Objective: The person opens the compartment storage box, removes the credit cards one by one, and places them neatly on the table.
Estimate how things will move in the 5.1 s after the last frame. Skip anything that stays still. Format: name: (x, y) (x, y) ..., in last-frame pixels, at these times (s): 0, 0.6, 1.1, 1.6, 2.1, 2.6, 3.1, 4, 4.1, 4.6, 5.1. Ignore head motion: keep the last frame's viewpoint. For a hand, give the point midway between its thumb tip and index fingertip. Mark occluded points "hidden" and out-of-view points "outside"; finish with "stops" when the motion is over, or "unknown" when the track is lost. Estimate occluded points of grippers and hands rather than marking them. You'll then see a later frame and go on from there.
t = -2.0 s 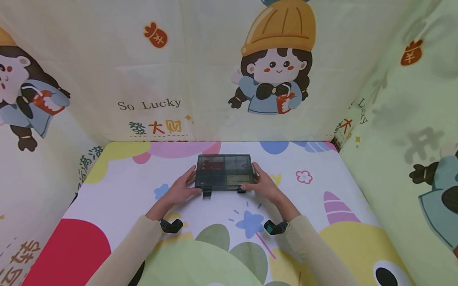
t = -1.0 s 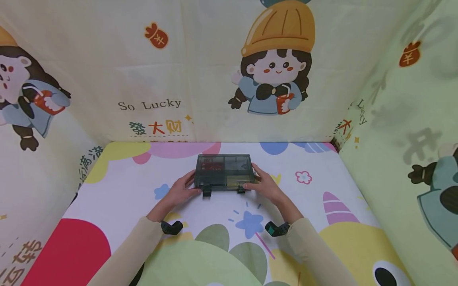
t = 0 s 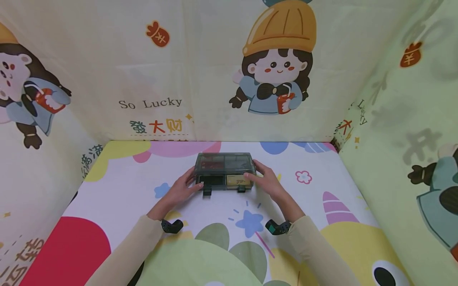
right hand: (249, 167) (249, 162) (250, 157) (253, 151) (252, 148) (254, 148) (253, 145) (250, 149) (250, 150) (249, 155) (251, 159)

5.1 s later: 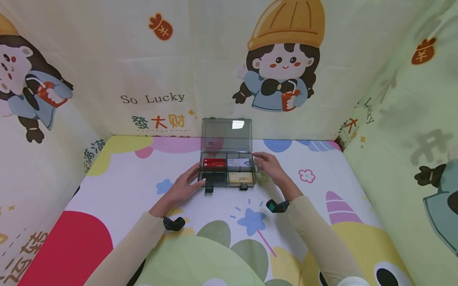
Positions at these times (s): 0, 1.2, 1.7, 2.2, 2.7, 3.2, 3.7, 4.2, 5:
right hand: (254, 156) (247, 158) (246, 159) (244, 161) stops

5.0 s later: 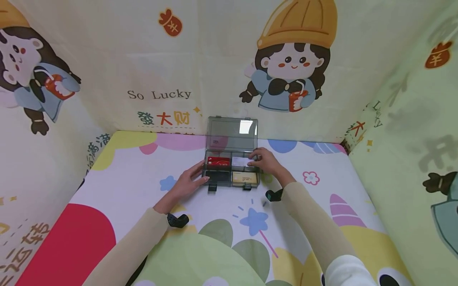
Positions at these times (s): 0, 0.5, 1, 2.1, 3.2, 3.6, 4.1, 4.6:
pale lavender credit card: (243, 161) (244, 162) (245, 161) (253, 154) (258, 156) (261, 157) (265, 158) (269, 158)
right hand: (248, 162) (251, 163) (252, 162) (261, 155) (266, 154) (268, 154) (273, 155) (277, 155)

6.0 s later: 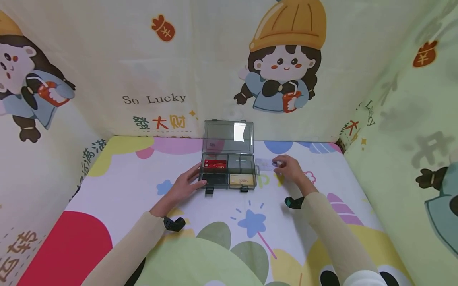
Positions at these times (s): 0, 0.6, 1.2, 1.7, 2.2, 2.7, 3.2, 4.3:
right hand: (274, 166) (274, 166) (274, 165) (273, 164) (272, 164) (268, 165) (264, 167) (255, 169)

